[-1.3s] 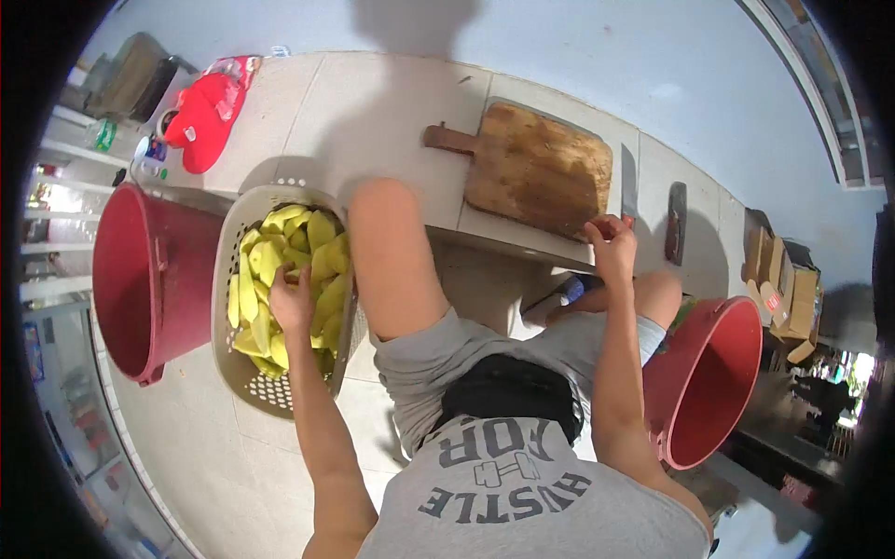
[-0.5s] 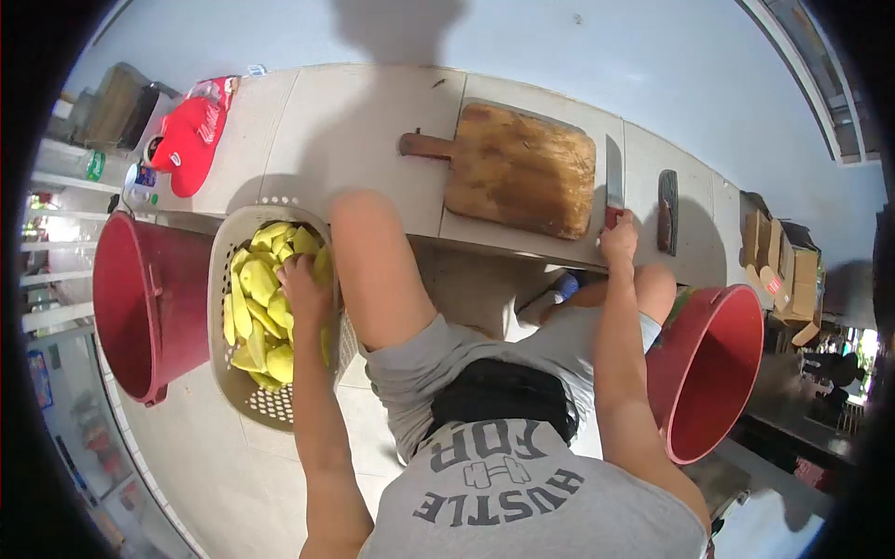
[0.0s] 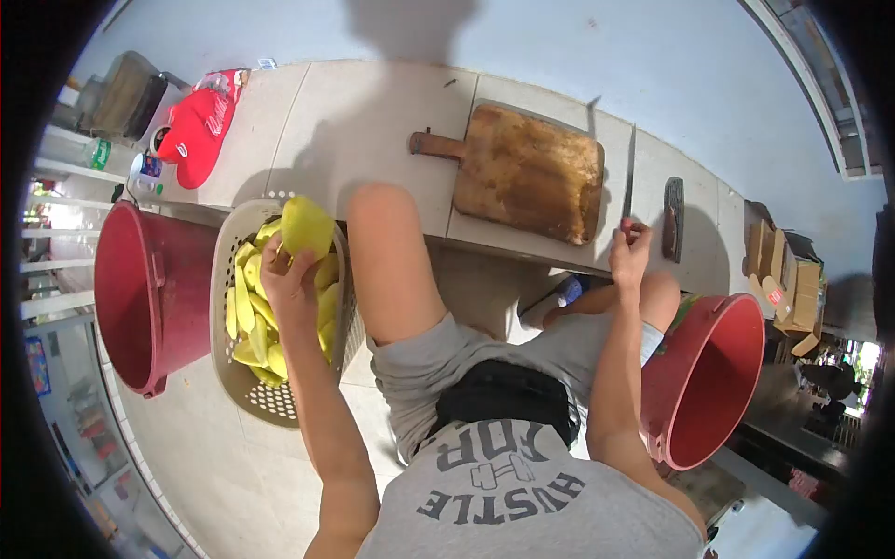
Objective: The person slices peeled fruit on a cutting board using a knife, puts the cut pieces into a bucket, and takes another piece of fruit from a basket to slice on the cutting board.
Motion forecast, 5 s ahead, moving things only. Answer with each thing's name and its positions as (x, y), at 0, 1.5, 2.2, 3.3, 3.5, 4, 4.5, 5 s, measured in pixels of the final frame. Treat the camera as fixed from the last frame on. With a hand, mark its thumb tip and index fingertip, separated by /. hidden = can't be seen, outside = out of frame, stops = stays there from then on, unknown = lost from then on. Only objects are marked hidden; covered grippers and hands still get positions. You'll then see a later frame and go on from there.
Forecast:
long kitchen knife with reddish handle: (629, 189) (568, 203) (568, 201) (584, 185) (576, 185) stops
peeled yellow-green mango piece: (306, 226) (553, 180) (549, 180) (546, 183) (548, 180) stops
left hand: (308, 250)/(291, 231) (547, 185)/(549, 167) (541, 185)/(543, 168) (539, 193)/(541, 176) (541, 190)/(544, 171) stops
right hand: (617, 230)/(629, 226) (558, 250)/(570, 245) (556, 254)/(564, 250) (585, 263)/(592, 254) (577, 259)/(583, 251) (575, 243)/(583, 237) (573, 255)/(581, 245) (569, 243)/(576, 236)

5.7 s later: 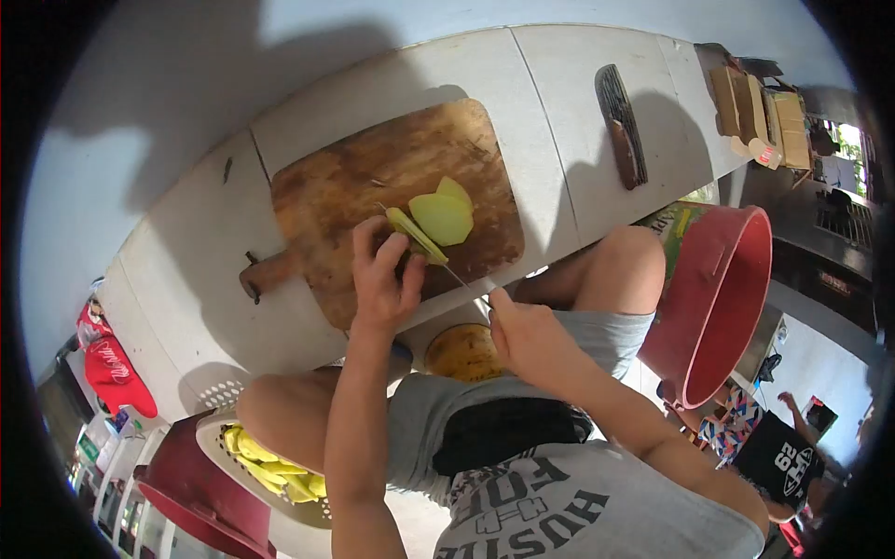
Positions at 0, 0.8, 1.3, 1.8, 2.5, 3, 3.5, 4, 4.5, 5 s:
long kitchen knife with reddish handle: (450, 273) (464, 283) (450, 266) (428, 238) (490, 293) (559, 290) (558, 288) (551, 289) (471, 256) (470, 269)
peeled yellow-green mango piece: (424, 231) (425, 228) (427, 223) (432, 219) (439, 222) (459, 215) (452, 245) (444, 251) (436, 258) (444, 280)
left hand: (415, 255)/(406, 235) (414, 250)/(407, 233) (420, 251)/(407, 233) (423, 253)/(413, 235) (431, 248)/(403, 219) (482, 231)/(469, 184) (461, 249)/(464, 223) (453, 269)/(463, 255) (434, 292)/(435, 268) (433, 312)/(447, 293)
right hand: (491, 325)/(496, 309) (506, 339)/(514, 325) (489, 323)/(495, 308) (460, 287)/(463, 272) (529, 346)/(535, 333) (581, 349)/(592, 341) (580, 348)/(590, 338) (572, 346)/(583, 337) (497, 309)/(504, 294) (502, 319)/(507, 306)

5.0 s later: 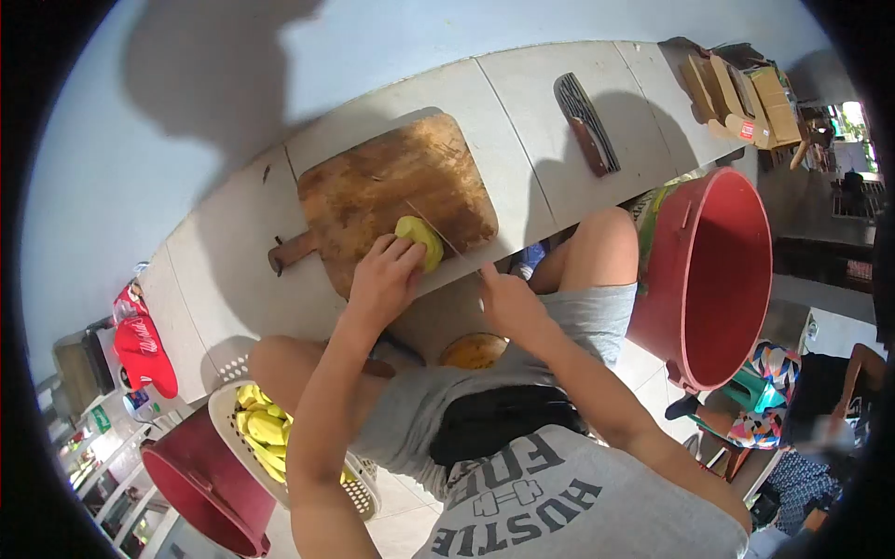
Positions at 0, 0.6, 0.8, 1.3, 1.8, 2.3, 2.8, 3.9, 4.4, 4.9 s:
long kitchen knife with reddish handle: (450, 245) (442, 250) (436, 241) (444, 254) (439, 250) (441, 249) (444, 250) (452, 206) (435, 243) (427, 233)
peeled yellow-green mango piece: (421, 242) (419, 233) (419, 230) (420, 232) (419, 234) (414, 234) (410, 235) (415, 231) stops
right hand: (482, 288)/(486, 277) (488, 292)/(486, 279) (477, 280)/(476, 268) (491, 298)/(489, 284) (483, 294)/(484, 280) (479, 293)/(483, 280) (476, 288)/(480, 279) (476, 256)/(482, 251) (466, 283)/(471, 273) (454, 270)/(458, 262)

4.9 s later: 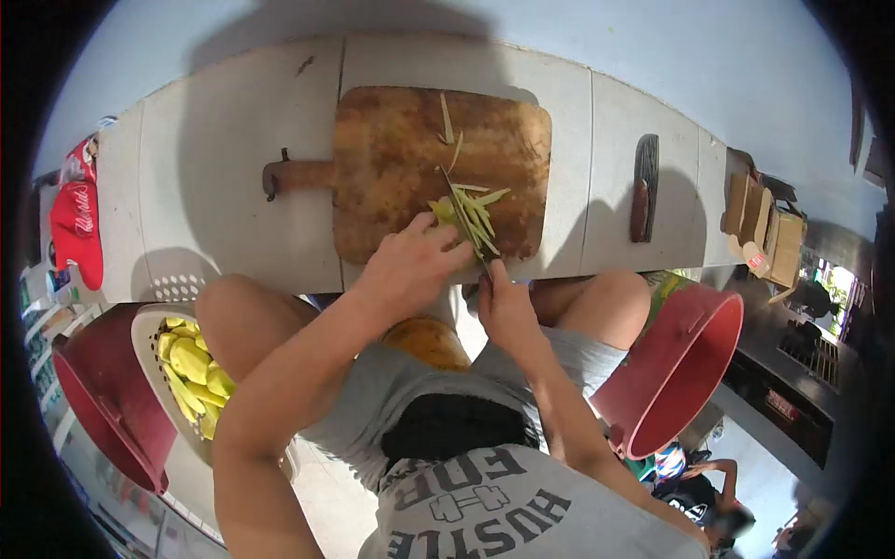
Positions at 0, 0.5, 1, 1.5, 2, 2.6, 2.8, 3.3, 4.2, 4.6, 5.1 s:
long kitchen knife with reddish handle: (468, 226) (464, 229) (465, 232) (470, 246) (468, 225) (454, 234) (464, 242) (455, 235) (456, 242) (450, 241) (453, 252)
left hand: (441, 264)/(462, 246) (440, 270)/(461, 251) (442, 269)/(458, 253) (439, 267)/(458, 249) (436, 272)/(455, 253) (436, 269)/(455, 251) (433, 271)/(452, 253) (432, 268)/(450, 253) (428, 273)/(440, 261) stops
right hand: (481, 280)/(489, 274) (481, 285)/(485, 275) (483, 289)/(489, 280) (488, 303)/(492, 295) (487, 283)/(492, 272) (470, 289)/(478, 282) (481, 297)/(488, 289) (472, 284)/(475, 265) (480, 305)/(490, 299) (466, 300)/(474, 294) (469, 313)/(479, 304)

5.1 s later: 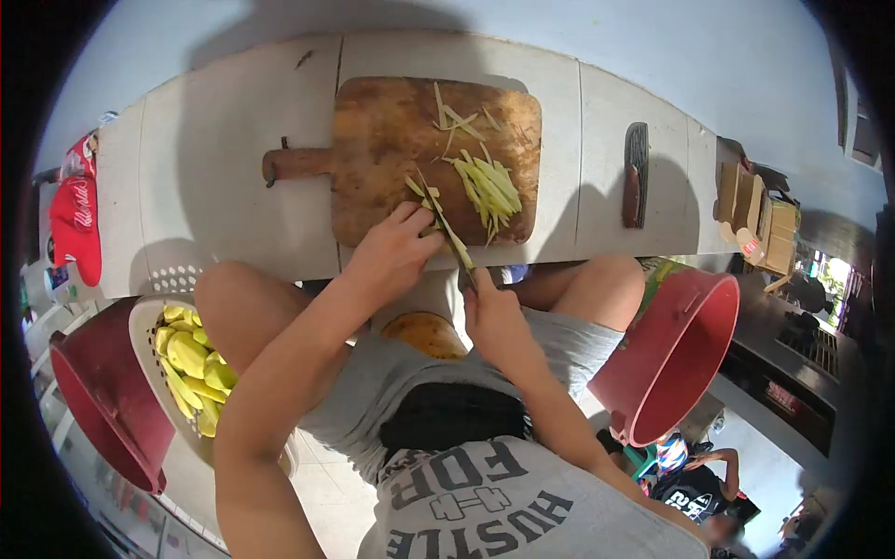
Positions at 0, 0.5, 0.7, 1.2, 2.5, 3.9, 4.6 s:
long kitchen knife with reddish handle: (449, 235) (498, 189) (485, 183) (450, 223) (454, 230) (441, 222) (442, 222)
right hand: (466, 295)/(475, 285) (501, 242)/(509, 230) (496, 240)/(503, 230) (474, 279)/(484, 275) (473, 288)/(482, 280) (463, 276)/(469, 268) (466, 275)/(472, 266)

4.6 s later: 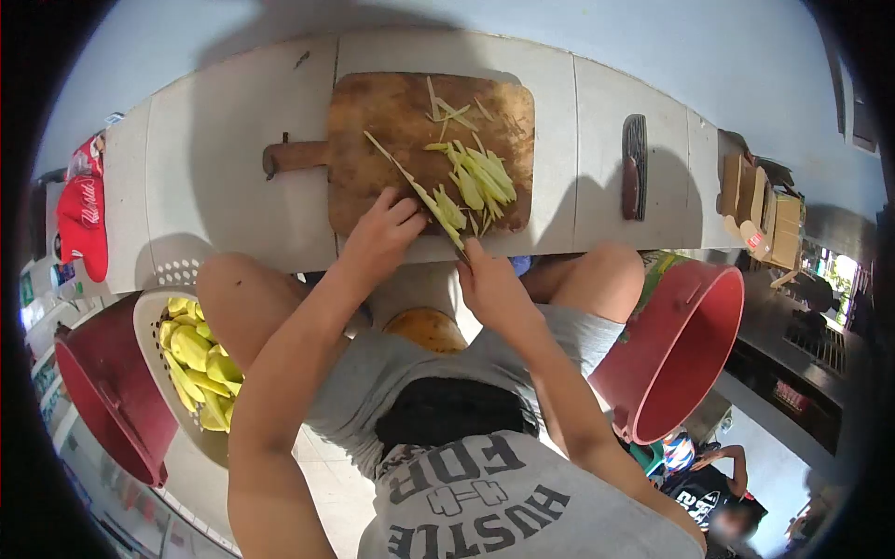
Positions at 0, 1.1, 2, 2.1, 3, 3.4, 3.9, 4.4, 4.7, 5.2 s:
long kitchen knife with reddish handle: (436, 212) (470, 195) (550, 203) (538, 209) (534, 206) (462, 219) (500, 148) (482, 206) (496, 194) (476, 225)
peeled yellow-green mango piece: (470, 182) (468, 175) (468, 181) (466, 180) (505, 141) (487, 130) stops
peeled yellow-green mango piece: hidden hidden hidden hidden hidden hidden (225, 361) (220, 367) (224, 368) (164, 400)
left hand: (404, 234)/(420, 219) (452, 251)/(493, 235) (411, 199)/(392, 125) (419, 213)/(408, 138) (478, 146)/(484, 82) (229, 165)/(221, 123) (235, 361)/(210, 353) (254, 381)/(227, 367) (252, 394)/(223, 381) (152, 408)/(130, 377)
right hand: (460, 265)/(467, 256) (492, 258)/(507, 242) (544, 271)/(558, 253) (532, 262)/(546, 244) (525, 266)/(538, 250) (479, 264)/(489, 248) (536, 203)/(546, 198) (504, 253)/(514, 247) (516, 254)/(528, 248) (493, 276)/(508, 269)

